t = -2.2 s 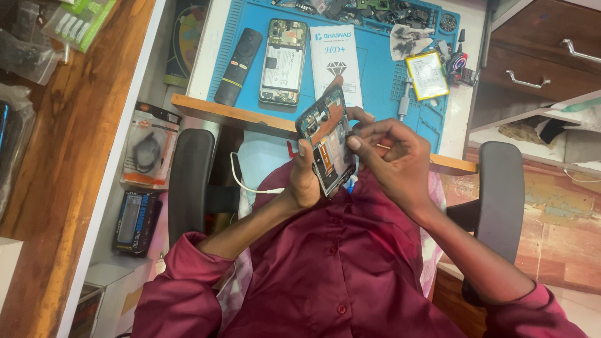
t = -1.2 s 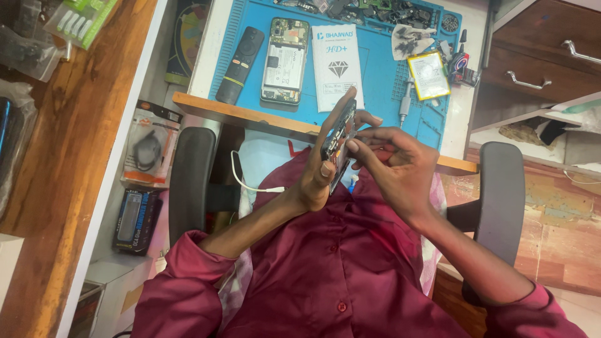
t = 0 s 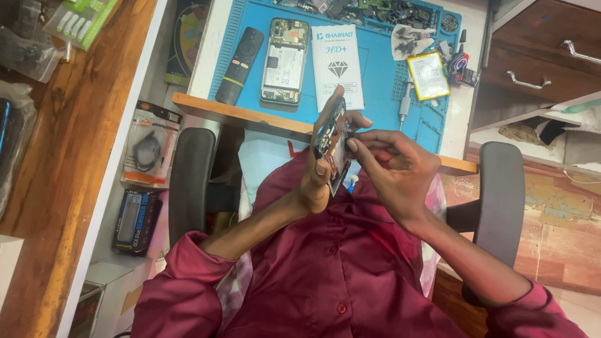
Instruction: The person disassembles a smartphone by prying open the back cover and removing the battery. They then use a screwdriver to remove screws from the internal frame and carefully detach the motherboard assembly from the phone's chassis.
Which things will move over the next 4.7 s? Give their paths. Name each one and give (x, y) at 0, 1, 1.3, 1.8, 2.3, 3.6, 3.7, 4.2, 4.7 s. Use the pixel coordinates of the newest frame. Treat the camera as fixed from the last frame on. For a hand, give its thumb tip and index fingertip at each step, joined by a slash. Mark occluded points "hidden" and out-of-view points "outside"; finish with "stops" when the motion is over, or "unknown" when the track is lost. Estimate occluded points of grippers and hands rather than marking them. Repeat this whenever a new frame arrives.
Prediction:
opened smartphone with copper foil and orange flex cable: (332, 145) (335, 142) (332, 140) (333, 141) (333, 144) (317, 132) (311, 130) (303, 125) (300, 131)
small thin metal pry blade: hidden hidden hidden hidden hidden (352, 136) (351, 140) (352, 146) (354, 152)
left hand: (319, 165)/(337, 92) (324, 156)/(336, 95) (317, 152)/(332, 90) (321, 158)/(337, 91) (323, 166)/(340, 107) (276, 131)/(317, 80) (269, 126)/(311, 72) (251, 112)/(299, 68) (248, 125)/(288, 73)
right hand: (357, 143)/(361, 134) (352, 147)/(359, 139) (353, 140)/(357, 130) (352, 144)/(355, 137) (352, 146)/(355, 144) (360, 143)/(363, 128) (359, 148)/(361, 134) (357, 153)/(364, 142) (359, 158)/(365, 147)

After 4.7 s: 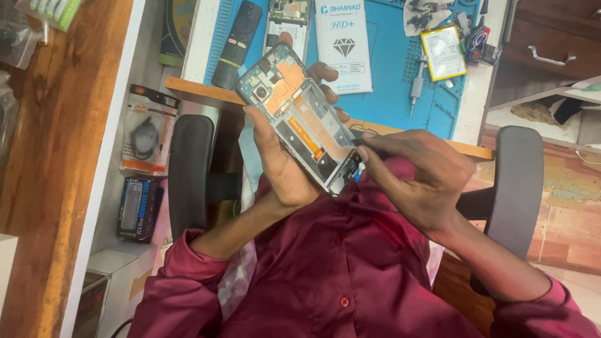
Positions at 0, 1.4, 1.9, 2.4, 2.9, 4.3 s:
opened smartphone with copper foil and orange flex cable: (300, 118) (295, 138) (313, 151) (311, 150) (313, 150) (330, 159)
small thin metal pry blade: (359, 141) (361, 162) (372, 162) (367, 159) stops
left hand: (241, 112)/(286, 52) (230, 173)/(282, 67) (247, 169)/(310, 79) (249, 173)/(304, 80) (251, 175)/(306, 81) (282, 188)/(330, 100)
right hand: (364, 148)/(371, 136) (371, 168)/(376, 155) (374, 170)/(389, 161) (377, 170)/(387, 158) (376, 167)/(385, 150) (384, 165)/(389, 153)

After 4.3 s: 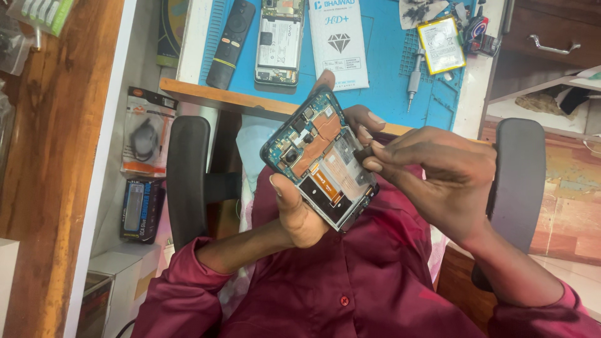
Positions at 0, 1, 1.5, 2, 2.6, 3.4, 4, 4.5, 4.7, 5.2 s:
opened smartphone with copper foil and orange flex cable: (321, 158) (320, 151) (317, 155) (315, 155) (311, 155) (331, 155) (324, 142) (327, 149) (327, 148) (337, 144)
small thin metal pry blade: (363, 153) (363, 151) (362, 159) (363, 164) (361, 152) (360, 146) (350, 141) stops
left hand: (271, 188)/(322, 97) (270, 177)/(325, 82) (272, 182)/(345, 136) (260, 183)/(322, 78) (262, 195)/(312, 92) (303, 202)/(338, 112) (308, 181)/(336, 112) (302, 194)/(328, 88) (304, 192)/(335, 82) (334, 187)/(344, 95)
right hand: (379, 163)/(383, 150) (379, 158)/(381, 141) (378, 166)/(374, 154) (382, 161)/(374, 156) (373, 160)/(378, 144) (362, 155)/(371, 140) (357, 148)/(368, 140) (352, 151)/(364, 139) (354, 152)/(359, 140) (357, 152)/(364, 144)

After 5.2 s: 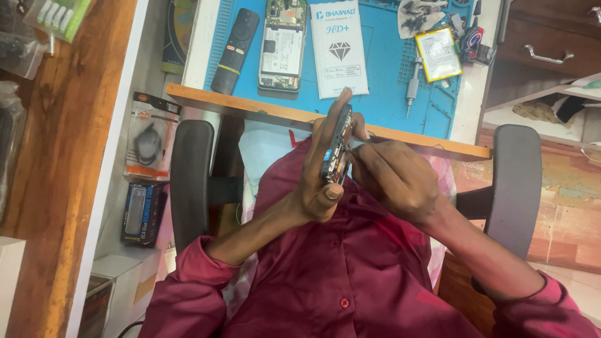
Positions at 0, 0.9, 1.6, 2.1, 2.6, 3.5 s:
opened smartphone with copper foil and orange flex cable: (338, 147) (329, 147) (336, 146) (321, 142) (316, 123) (299, 126)
left hand: (335, 188)/(344, 101) (319, 185)/(335, 92) (335, 187)/(338, 96) (308, 176)/(337, 113) (316, 155)/(305, 72) (257, 133)/(321, 94)
right hand: (356, 157)/(363, 148) (348, 151)/(355, 143) (348, 163)/(353, 145) (345, 153)/(349, 140) (338, 175)/(340, 163) (340, 164)/(334, 149)

